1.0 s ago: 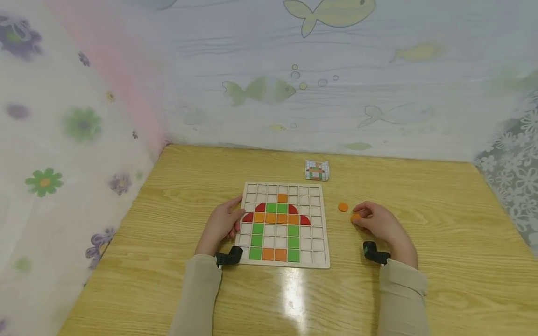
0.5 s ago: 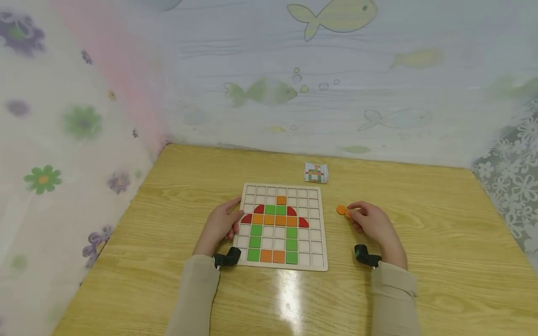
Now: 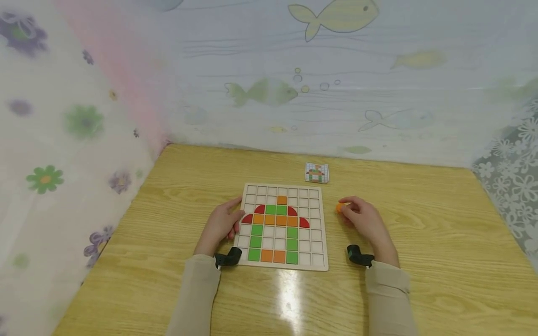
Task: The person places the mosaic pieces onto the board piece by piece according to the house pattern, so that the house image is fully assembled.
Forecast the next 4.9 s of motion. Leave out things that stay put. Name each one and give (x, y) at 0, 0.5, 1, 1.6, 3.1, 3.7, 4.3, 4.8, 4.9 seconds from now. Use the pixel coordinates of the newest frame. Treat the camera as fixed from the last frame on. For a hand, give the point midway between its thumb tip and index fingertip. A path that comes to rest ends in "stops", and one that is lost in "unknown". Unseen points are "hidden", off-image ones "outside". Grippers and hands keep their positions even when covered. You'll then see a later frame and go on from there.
orange round mosaic piece: (340, 207) (335, 210) (319, 211) (312, 209) (282, 192) stops
right hand: (337, 205) (330, 209) (314, 211) (307, 207) (280, 187) (300, 193) (319, 198) (334, 199) (334, 199)

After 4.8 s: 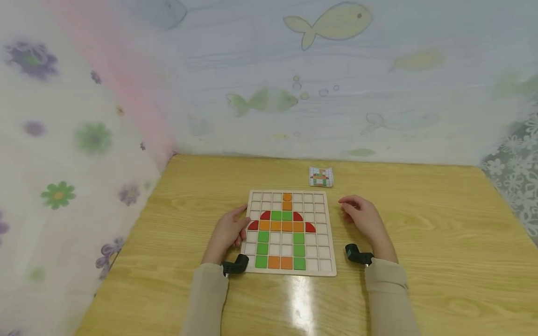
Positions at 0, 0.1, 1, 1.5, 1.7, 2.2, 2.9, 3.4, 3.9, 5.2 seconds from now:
orange round mosaic piece: hidden hidden (347, 213) (352, 211) (351, 209) (348, 208) (330, 206) (320, 201) (310, 198) hidden
right hand: (338, 203) (339, 203) (344, 212) (345, 211) (344, 209) (339, 207) (325, 204) (315, 201) (306, 197) unknown

